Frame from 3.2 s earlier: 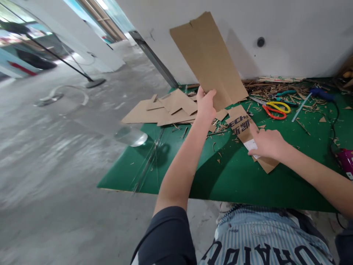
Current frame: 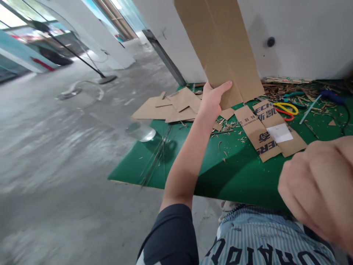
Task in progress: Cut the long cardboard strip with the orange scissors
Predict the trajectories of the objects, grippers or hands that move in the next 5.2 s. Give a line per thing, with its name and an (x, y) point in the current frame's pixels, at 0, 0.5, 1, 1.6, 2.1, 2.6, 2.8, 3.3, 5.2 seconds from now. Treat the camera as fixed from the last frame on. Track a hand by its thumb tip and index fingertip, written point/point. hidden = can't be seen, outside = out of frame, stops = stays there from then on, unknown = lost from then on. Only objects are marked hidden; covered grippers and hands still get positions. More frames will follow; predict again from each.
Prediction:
large plain cardboard sheet: (223, 44) (222, 50) (227, 52) (234, 60) (219, 62) (190, 43) (200, 44) hidden (223, 43)
orange and yellow scissors: (282, 110) (282, 110) (282, 110) (282, 110) (288, 99) (271, 110) (268, 112) (264, 114) hidden
left hand: (234, 81)/(224, 69) (235, 83)/(226, 73) (237, 86)/(232, 80) (231, 76)/(230, 79) (215, 74)/(217, 80) (201, 70)/(202, 67) (209, 75)/(210, 68) unknown

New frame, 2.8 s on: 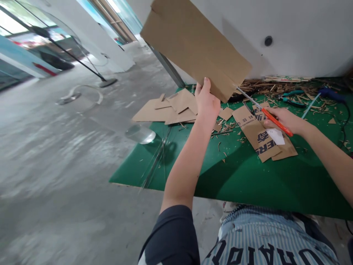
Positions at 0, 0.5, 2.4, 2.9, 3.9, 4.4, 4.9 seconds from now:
large plain cardboard sheet: (196, 46) hidden (218, 43) (223, 46) (226, 48) (225, 50) (226, 44)

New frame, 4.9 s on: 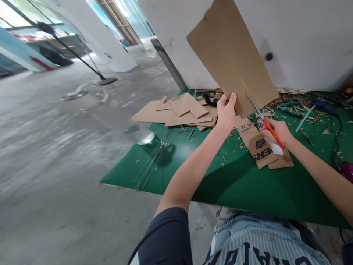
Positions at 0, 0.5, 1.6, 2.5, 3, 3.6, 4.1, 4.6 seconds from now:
large plain cardboard sheet: (233, 59) (231, 60) (237, 62) (169, 36) (263, 96) (263, 54) (255, 51) (264, 56)
orange and yellow scissors: (265, 121) (264, 121) (262, 122) (268, 117) (292, 118) (290, 104) (271, 112) (270, 114)
left hand: (236, 91)/(236, 92) (234, 90)/(234, 92) (238, 92)/(237, 95) (184, 68)/(184, 68) unknown
right hand: (263, 132)/(263, 129) (261, 131)/(262, 130) (257, 127)/(263, 126) (258, 129)/(259, 125) (276, 105)/(271, 98) (283, 99)/(275, 100) (263, 119)/(265, 121) (264, 118)/(264, 121)

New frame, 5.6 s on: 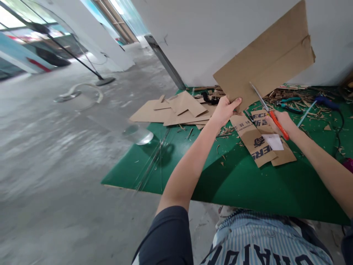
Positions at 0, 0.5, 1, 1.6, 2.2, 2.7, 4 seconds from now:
large plain cardboard sheet: (265, 59) (267, 59) (270, 68) (267, 71) (273, 75) stops
left hand: (244, 98)/(243, 98) (246, 100)/(246, 99) (247, 102)/(248, 102) (229, 83)/(230, 84) (238, 89)/(238, 91) (239, 89)/(240, 91) (240, 88)/(240, 89)

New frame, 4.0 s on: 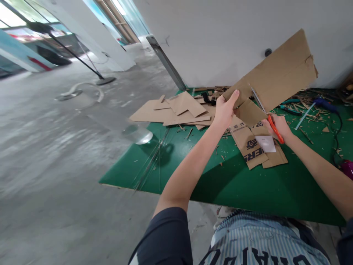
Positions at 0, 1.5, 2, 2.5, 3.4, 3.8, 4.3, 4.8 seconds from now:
large plain cardboard sheet: (274, 75) (213, 98) stops
printed cardboard strip with white label: (268, 143) (268, 143) (268, 143) (268, 143) (268, 143) (268, 143) (271, 135) (271, 138)
orange and yellow scissors: (268, 117) (284, 109) (276, 111) (288, 122) (288, 115) stops
printed cardboard strip without label: (248, 143) (248, 143) (248, 143) (248, 143) (248, 143) (248, 143) (253, 138) (246, 145)
small plain cardboard piece: (251, 114) (252, 129) (253, 131) (267, 104) hidden hidden hidden hidden
left hand: (240, 89)/(240, 90) (256, 139)/(251, 123) (252, 142)/(254, 117) (268, 126)/(279, 99) (253, 123)/(253, 116) (257, 125)/(254, 118) (260, 118)/(254, 112) (268, 120)/(263, 119)
right hand: (260, 119)/(262, 121) (280, 105)/(273, 110) (270, 117)/(275, 112) (278, 103)/(276, 108) (266, 133)/(270, 127) (271, 132)/(272, 128) (269, 132)/(271, 125) (266, 133)/(268, 127)

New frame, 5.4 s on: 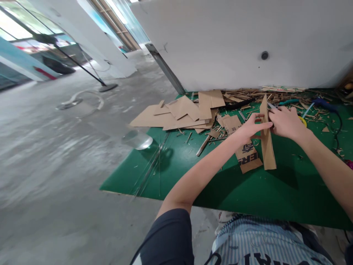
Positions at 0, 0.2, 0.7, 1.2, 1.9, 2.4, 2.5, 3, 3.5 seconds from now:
printed cardboard strip with white label: (267, 135) (259, 115) (251, 97) (258, 102) (233, 79) (248, 89) (248, 95) (251, 94) (261, 90)
small plain cardboard piece: hidden (269, 112) (269, 131) (265, 135) (267, 123) (263, 135) (263, 133) (260, 137) (261, 141)
left hand: (275, 125)/(266, 116) (261, 109)/(254, 100) (260, 119)/(250, 88) (261, 135)/(262, 104) (253, 113)/(244, 88) (253, 131)/(257, 101) (255, 134)/(258, 104) (254, 123)/(257, 115) (256, 118)/(256, 112)
right hand: (268, 125)/(266, 117) (264, 116)/(264, 105) (264, 137)/(259, 120) (264, 147)/(257, 129) (260, 128)/(259, 119) (262, 146)/(258, 131) (261, 143)/(263, 133) (257, 143)/(260, 130) (267, 150)/(257, 144)

